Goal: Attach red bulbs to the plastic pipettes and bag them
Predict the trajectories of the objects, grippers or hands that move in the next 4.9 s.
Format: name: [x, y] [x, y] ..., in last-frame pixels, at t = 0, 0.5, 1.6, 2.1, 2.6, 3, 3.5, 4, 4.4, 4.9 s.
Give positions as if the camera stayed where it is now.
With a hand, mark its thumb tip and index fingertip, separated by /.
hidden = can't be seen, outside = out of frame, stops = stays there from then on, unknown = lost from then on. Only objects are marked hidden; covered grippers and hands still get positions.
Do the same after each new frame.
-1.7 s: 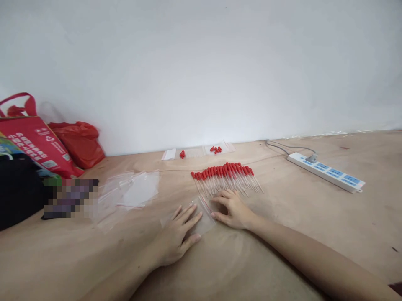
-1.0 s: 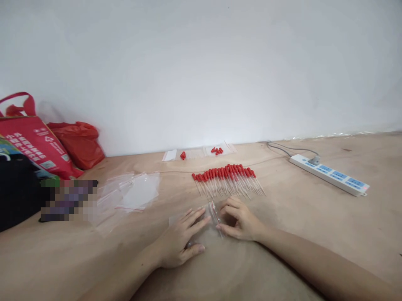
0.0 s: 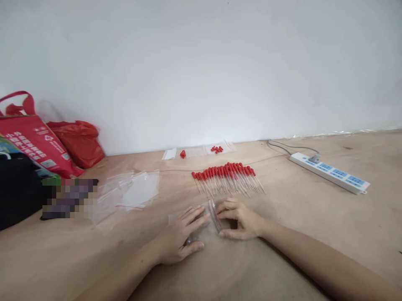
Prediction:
clear zip bag: [194, 222] [196, 222] [202, 223] [203, 221] [205, 219] [208, 216] stops
pipette with red bulb: hidden hidden [219, 178] [237, 187] [220, 204] [210, 215] stops
pipette with red bulb: hidden hidden hidden hidden hidden hidden hidden [235, 175] [241, 180] [232, 193]
left hand: [202, 247]/[210, 217] [200, 242]/[209, 212] [199, 232]/[204, 209] [198, 232]/[203, 209] [202, 228]/[206, 205] [205, 226]/[207, 203] [197, 228]/[202, 214] [197, 229]/[203, 215] [196, 229]/[202, 213] [196, 229]/[201, 209]
right hand: [221, 240]/[214, 223] [225, 256]/[207, 233] [212, 170]/[212, 169] [243, 169]/[245, 172] [232, 192]/[234, 194] [222, 213]/[226, 209] [226, 195]/[224, 197] [227, 163]/[229, 164] [249, 159]/[249, 164] [242, 181]/[243, 185]

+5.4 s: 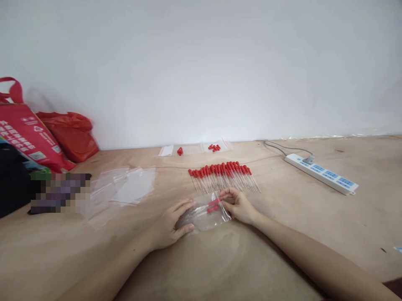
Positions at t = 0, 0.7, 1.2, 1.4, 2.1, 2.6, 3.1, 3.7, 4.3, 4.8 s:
pipette with red bulb: [205, 207] [204, 213] stops
pipette with red bulb: hidden [232, 175] [238, 175] [236, 189] [205, 208] stops
pipette with red bulb: hidden hidden hidden hidden hidden hidden hidden [235, 173] [235, 190] [215, 198]
left hand: [191, 225]/[196, 204] [190, 226]/[198, 215] [190, 226]/[198, 211] [191, 226]/[198, 209] [191, 225]/[197, 204] [191, 226]/[198, 210] [191, 226]/[198, 210] [192, 226]/[198, 210] [191, 226]/[197, 210] [191, 225]/[197, 205]
right hand: [217, 203]/[220, 199] [224, 164]/[225, 162] [240, 157]/[241, 159] [246, 171]/[246, 175] [217, 206]/[218, 207] [228, 164]/[231, 161] [229, 163]/[231, 159] [229, 162]/[228, 161] [245, 175]/[247, 177] [228, 189]/[231, 190]

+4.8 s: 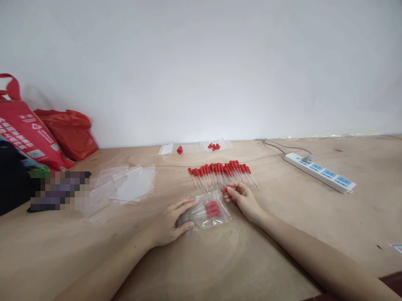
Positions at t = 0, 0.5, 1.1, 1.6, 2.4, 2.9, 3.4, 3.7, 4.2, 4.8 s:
clear zip bag: [202, 212] [202, 212] [203, 211] [202, 210] [202, 209] [202, 210] [203, 215] [191, 224] [186, 198] [171, 177]
pipette with red bulb: [215, 196] [203, 205] [201, 206] [201, 206] [201, 206] [201, 207] [201, 211] hidden hidden hidden
pipette with red bulb: hidden hidden [231, 178] [234, 184] [212, 200] [199, 202] [200, 208] hidden hidden hidden
right hand: [227, 188]/[230, 188] [213, 199]/[217, 199] [232, 178]/[231, 175] [233, 177]/[238, 162] [217, 196]/[221, 195] [213, 194]/[217, 196] [216, 201]/[212, 196] [211, 218]/[201, 214] [211, 220]/[201, 206] [210, 218]/[204, 212]

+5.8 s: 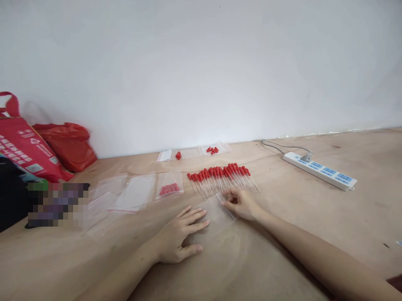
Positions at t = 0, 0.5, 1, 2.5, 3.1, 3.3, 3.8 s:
clear zip bag: [211, 216] [202, 218] [200, 215] [204, 215] [202, 218] [205, 220] [206, 219]
pipette with red bulb: hidden hidden hidden [230, 192] [205, 213] stops
left hand: [202, 251]/[211, 223] [192, 232]/[201, 226] [194, 229]/[199, 202] [195, 226]/[201, 208] [194, 229]/[206, 216] [194, 229]/[205, 219] [194, 232]/[203, 215]
right hand: [221, 203]/[222, 198] [218, 223]/[214, 213] [222, 229]/[210, 207] [238, 179]/[239, 183] [218, 213]/[220, 205] [223, 204]/[218, 200] [230, 175]/[232, 178]

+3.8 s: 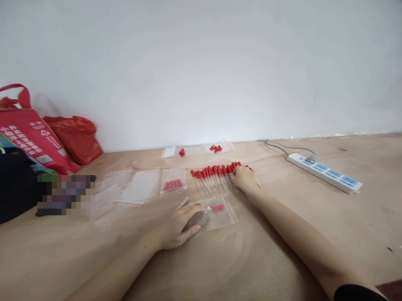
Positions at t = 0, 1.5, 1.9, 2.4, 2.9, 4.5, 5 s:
pipette with red bulb: [209, 210] [210, 212] [209, 213] [211, 217] stops
pipette with red bulb: [235, 178] [216, 204] [209, 208] [210, 212] stops
pipette with red bulb: hidden hidden hidden [227, 178] [236, 184] [210, 211] [209, 211]
pipette with red bulb: hidden hidden hidden hidden hidden [224, 176] [231, 173]
left hand: [197, 227]/[207, 211] [198, 225]/[204, 202] [198, 225]/[204, 208] [197, 223]/[197, 219] stops
right hand: [233, 174]/[234, 177] [224, 204]/[226, 201] [225, 201]/[224, 205] [229, 175]/[226, 170] [236, 177]/[241, 163] [219, 171]/[219, 165] [227, 167]/[228, 169]

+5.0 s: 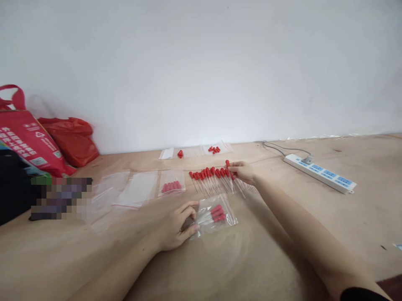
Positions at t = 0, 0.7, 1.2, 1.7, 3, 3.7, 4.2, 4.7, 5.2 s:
clear zip bag: [211, 215] [211, 214] [209, 213] [209, 214] [210, 214] [209, 213] [208, 214] [210, 214] [201, 235]
pipette with red bulb: [230, 175] [233, 192] [211, 208] [207, 209] [208, 211] [207, 210] [207, 211] [208, 212] hidden
pipette with red bulb: hidden hidden hidden hidden [237, 182] [221, 201] [207, 207] [207, 208] hidden
left hand: [196, 226]/[194, 223] [196, 227]/[197, 220] [197, 226]/[202, 211] [197, 227]/[202, 211] [196, 227]/[197, 221] [196, 227]/[200, 212] [197, 227]/[200, 212] [197, 228]/[204, 215] [207, 224]/[206, 199]
right hand: [226, 168]/[227, 171] [234, 187]/[240, 183] [221, 208]/[223, 203] [222, 198]/[222, 203] [239, 174]/[243, 165] [226, 197]/[230, 195] [217, 202]/[221, 202] [218, 200]/[224, 201] [211, 206]/[216, 207]

